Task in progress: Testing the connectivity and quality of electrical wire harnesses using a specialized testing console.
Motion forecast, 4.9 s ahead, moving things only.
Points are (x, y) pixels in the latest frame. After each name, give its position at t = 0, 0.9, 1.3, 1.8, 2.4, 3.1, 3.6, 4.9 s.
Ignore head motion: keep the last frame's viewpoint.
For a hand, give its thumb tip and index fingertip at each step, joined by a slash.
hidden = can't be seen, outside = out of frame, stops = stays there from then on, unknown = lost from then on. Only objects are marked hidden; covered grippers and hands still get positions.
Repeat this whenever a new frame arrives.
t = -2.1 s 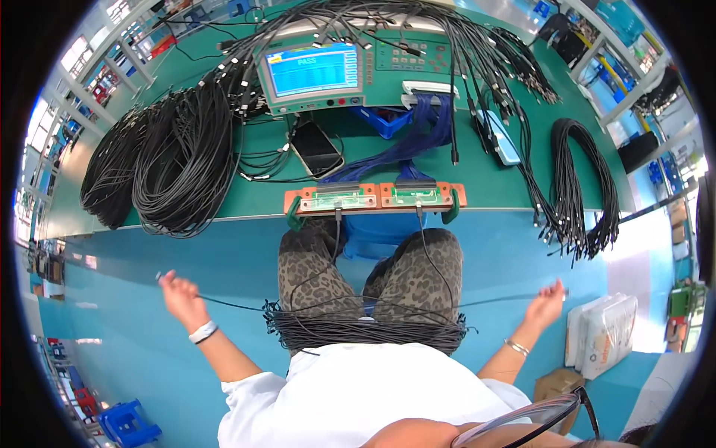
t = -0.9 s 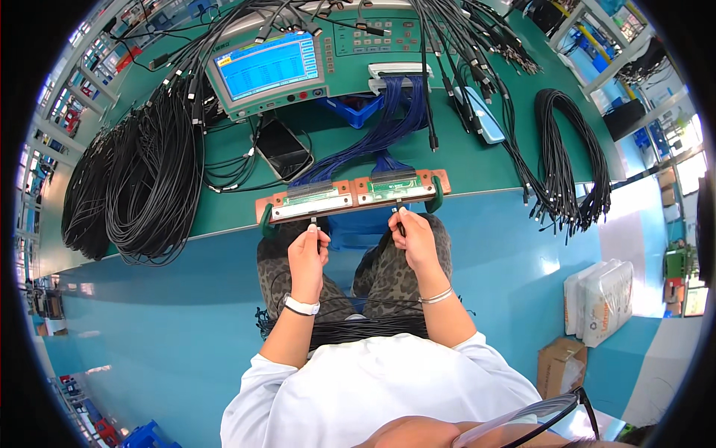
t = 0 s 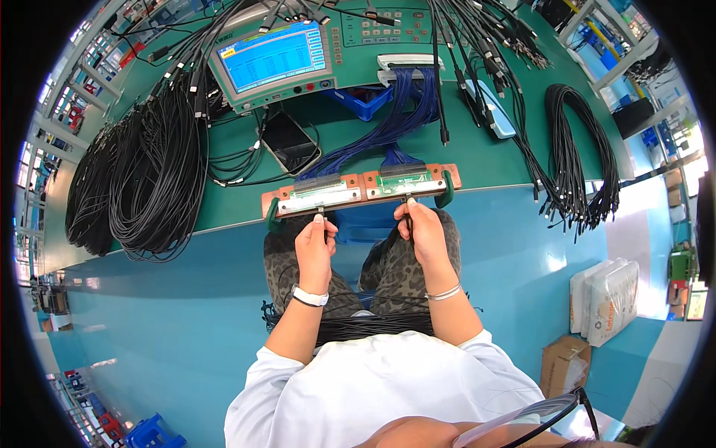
black cable with plugs: (367, 297) (360, 324) hidden hidden hidden hidden hidden hidden
black cable with plugs: hidden hidden (164, 288) (338, 309) (377, 339) (367, 317) (374, 313) (369, 312)
left hand: (318, 216)/(333, 230) (161, 326)/(161, 323) (167, 305)/(176, 311) (148, 241)/(149, 248) (128, 309)/(134, 316) (302, 222)/(313, 231) (323, 229)/(334, 245) (319, 217)/(331, 233)
right hand: (413, 201)/(399, 215) (556, 291)/(555, 288) (338, 266)/(294, 273) (571, 300)/(545, 342) (599, 302)/(597, 291) (409, 197)/(397, 211) (407, 206)/(399, 220) (411, 200)/(402, 217)

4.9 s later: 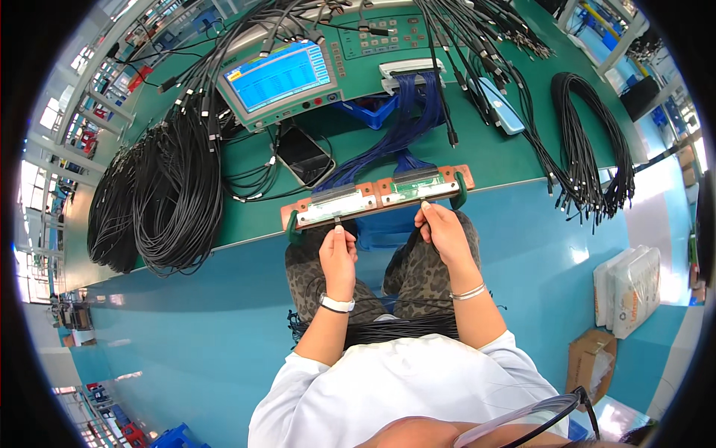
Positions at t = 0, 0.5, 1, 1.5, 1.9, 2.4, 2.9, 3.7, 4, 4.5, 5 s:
black cable with plugs: (387, 300) (389, 299) (377, 324) hidden hidden hidden hidden hidden hidden hidden hidden
black cable with plugs: (392, 316) (394, 311) (383, 300) stops
black cable with plugs: hidden hidden hidden (185, 265) (327, 374) (382, 317) (391, 319) (384, 316) (385, 314) (380, 282) (378, 282)
left hand: (338, 227)/(351, 241) (339, 225)/(352, 240) (225, 311)/(220, 323) (164, 266)/(180, 278) (350, 394)/(354, 373) (159, 333)/(164, 336) (183, 311)/(195, 303) (333, 217)/(343, 222) (344, 224)/(352, 233) (338, 230)/(345, 245) (338, 227)/(346, 243)
right hand: (426, 204)/(419, 221) (426, 205)/(419, 221) (575, 277)/(575, 273) (530, 242)/(525, 240) (454, 332)/(390, 338) (612, 258)/(608, 259) (570, 235)/(561, 232) (428, 199)/(419, 212) (428, 211)/(421, 225) stops

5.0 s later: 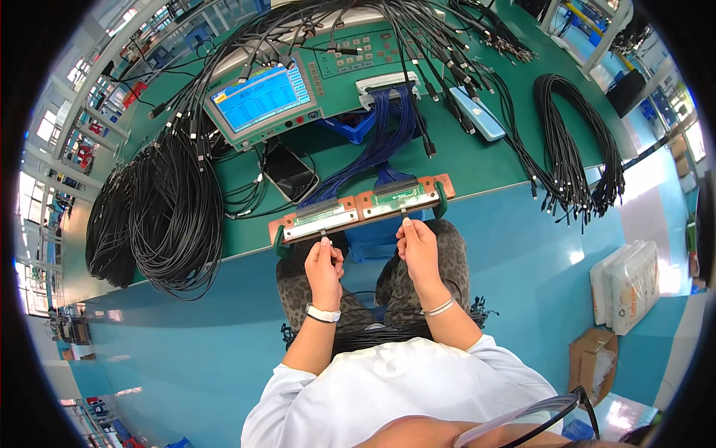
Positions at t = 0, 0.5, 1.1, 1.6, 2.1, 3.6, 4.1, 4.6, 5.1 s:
black cable with plugs: (371, 306) (374, 308) (386, 324) hidden hidden hidden hidden hidden hidden
black cable with plugs: (367, 292) (365, 292) (355, 333) (355, 333) (355, 333) (355, 333) (355, 333) (355, 333) (379, 297)
black cable with plugs: hidden hidden hidden (183, 282) (352, 351) (361, 415) (382, 351) (383, 328) (380, 283)
left hand: (324, 240)/(332, 256) (323, 240)/(332, 256) (262, 285)/(268, 285) (164, 277)/(186, 293) (327, 403)/(332, 396) (156, 371)/(157, 363) (173, 383)/(172, 380) (262, 262)/(276, 271) (302, 251)/(316, 260)
right hand: (406, 220)/(400, 233) (407, 216)/(402, 231) (536, 258)/(532, 262) (552, 261)/(552, 258) (389, 337)/(319, 320) (564, 411)/(556, 419) (610, 246)/(601, 240) (492, 232)/(468, 230) (420, 206)/(410, 218)

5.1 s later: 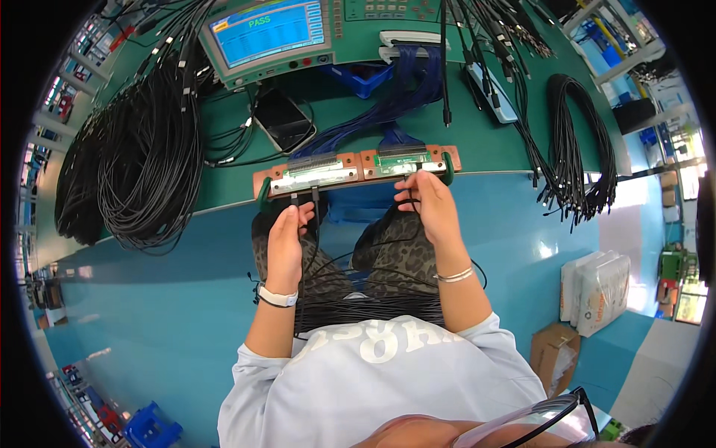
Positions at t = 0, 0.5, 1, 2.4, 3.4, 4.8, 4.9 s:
black cable with plugs: (378, 269) (390, 263) (385, 267) (384, 265) (352, 304) hidden hidden
black cable with plugs: (364, 249) (368, 245) (367, 246) (368, 246) (325, 270) stops
black cable with plugs: hidden hidden hidden hidden hidden (307, 413) (324, 428)
left hand: (289, 208)/(304, 220) (311, 205)/(326, 218) (315, 204)/(325, 219) unknown
right hand: (424, 174)/(411, 186) (411, 193)/(399, 207) (410, 186)/(399, 202) (407, 182)/(399, 199) (562, 278)/(560, 271) (575, 386)/(536, 429) (596, 412)/(558, 439)

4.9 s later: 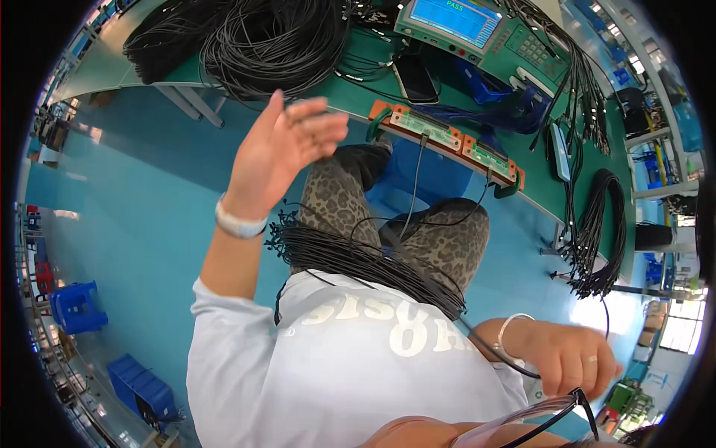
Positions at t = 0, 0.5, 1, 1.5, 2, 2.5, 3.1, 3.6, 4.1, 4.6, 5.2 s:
black cable with plugs: (360, 224) (360, 224) (360, 224) (383, 215) (395, 218) (393, 216) (394, 214) (393, 213) (385, 217) (371, 277) hidden
black cable with plugs: (436, 297) (333, 298) (390, 285) (409, 254) (417, 252) (413, 250) (414, 251) (422, 254) (420, 255) (409, 265) (409, 265)
left hand: (275, 95)/(309, 108) (101, 177)/(104, 186) (206, 150)/(218, 155) (406, 137)/(411, 155) (421, 150)/(425, 165) (412, 149)/(414, 166) (410, 148)/(415, 164) (410, 145)/(412, 161) (400, 139)/(404, 152) (204, 168)/(191, 161) (240, 47)/(237, 40)
right hand: (625, 350)/(592, 384) (577, 369)/(573, 371) (578, 337)/(579, 331) (498, 174)/(486, 179) (479, 187)/(468, 196) (481, 185)/(471, 193) (484, 180)/(473, 187) (480, 180)/(469, 189) (497, 211)/(493, 210) (529, 341)/(528, 341) (542, 294)/(542, 290)

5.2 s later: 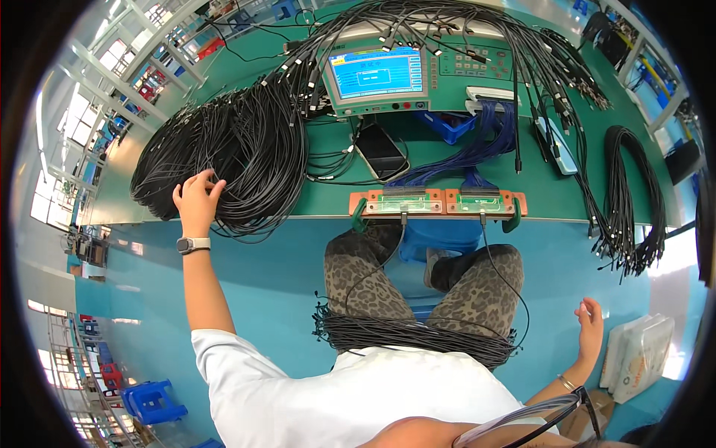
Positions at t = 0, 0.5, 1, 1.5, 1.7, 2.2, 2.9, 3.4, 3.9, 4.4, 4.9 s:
black cable with plugs: (425, 334) (425, 334) (425, 334) (425, 334) (425, 334) (425, 334) (425, 334) (425, 334) (425, 334) (432, 321) (430, 320)
black cable with plugs: hidden (207, 186) (231, 232) (285, 354) (336, 439) (407, 335) (439, 280) (421, 348) (428, 338) (426, 330) (424, 328)
left hand: (220, 188)/(215, 181) (214, 181)/(205, 179) (238, 238)/(227, 234) (232, 319)/(232, 314) (160, 365)/(157, 353) (189, 294)/(194, 288) (327, 346)/(327, 322) (214, 303)/(223, 305) (330, 259)/(341, 257) (396, 214)/(406, 223) (393, 224)/(399, 239)
right hand: (583, 306)/(585, 299) (572, 300)/(574, 292) (500, 290)/(499, 277) (600, 325)/(572, 354) (627, 370)/(596, 388) (628, 296)/(620, 298) (630, 288)/(622, 272) (642, 319)/(639, 307) (517, 234)/(505, 239) (479, 231)/(470, 247) (482, 221)/(471, 236)

